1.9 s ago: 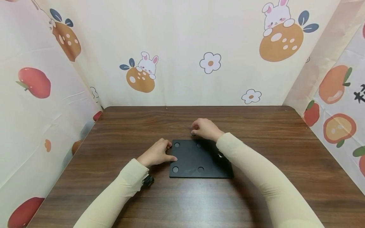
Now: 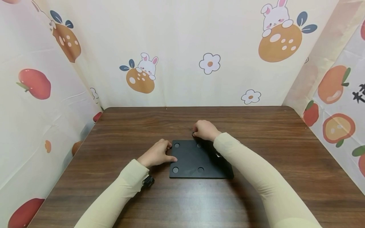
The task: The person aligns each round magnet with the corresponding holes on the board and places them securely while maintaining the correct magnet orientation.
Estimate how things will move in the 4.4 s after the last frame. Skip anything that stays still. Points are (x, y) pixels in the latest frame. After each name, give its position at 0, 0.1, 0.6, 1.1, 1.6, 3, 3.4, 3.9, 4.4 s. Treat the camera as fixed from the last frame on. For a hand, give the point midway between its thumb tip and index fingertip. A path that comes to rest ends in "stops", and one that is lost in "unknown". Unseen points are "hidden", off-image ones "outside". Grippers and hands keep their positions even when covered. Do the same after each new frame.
round dark gray magnet: (193, 134) (193, 134) (194, 136) (197, 138) (198, 141) (200, 162) (200, 167) stops
right hand: (194, 136) (194, 135) (195, 136) (197, 138) (198, 141) (201, 165) (201, 171) stops

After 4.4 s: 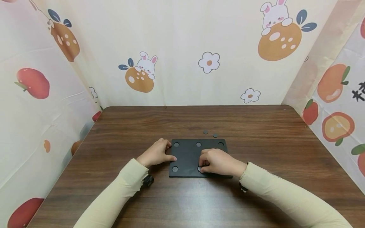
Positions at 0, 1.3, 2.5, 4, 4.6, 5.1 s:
right hand: (201, 172) (200, 166) (208, 128) (207, 131) stops

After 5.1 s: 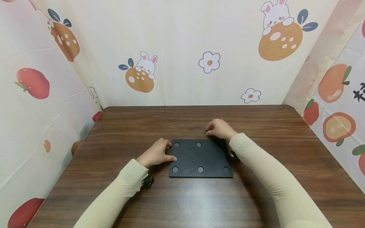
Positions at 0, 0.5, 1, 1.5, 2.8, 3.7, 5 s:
round dark gray magnet: (205, 132) (205, 133) (206, 133) (208, 133) (217, 139) (219, 143) (221, 144)
right hand: (207, 132) (207, 132) (207, 132) (210, 133) (217, 139) (222, 145) (223, 146)

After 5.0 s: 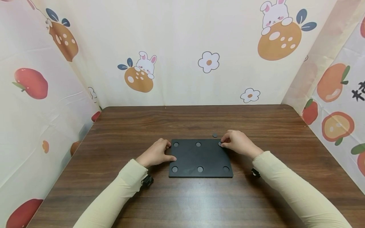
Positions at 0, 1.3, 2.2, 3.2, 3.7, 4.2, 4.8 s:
right hand: (222, 146) (222, 145) (220, 139) (215, 132) (214, 131) (214, 134) (214, 136)

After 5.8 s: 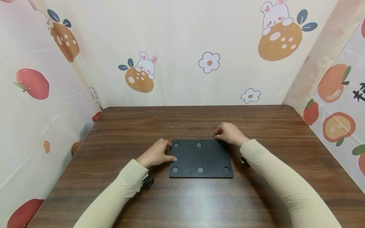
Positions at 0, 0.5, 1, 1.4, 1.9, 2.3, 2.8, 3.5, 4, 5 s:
round dark gray magnet: (215, 136) (215, 136) (215, 137) (217, 138) (219, 141) (221, 144) (224, 150) (226, 161) (225, 166) (226, 169)
right hand: (216, 136) (217, 136) (217, 137) (218, 138) (220, 142) (222, 146) (225, 152) (227, 165) (228, 170) (228, 171)

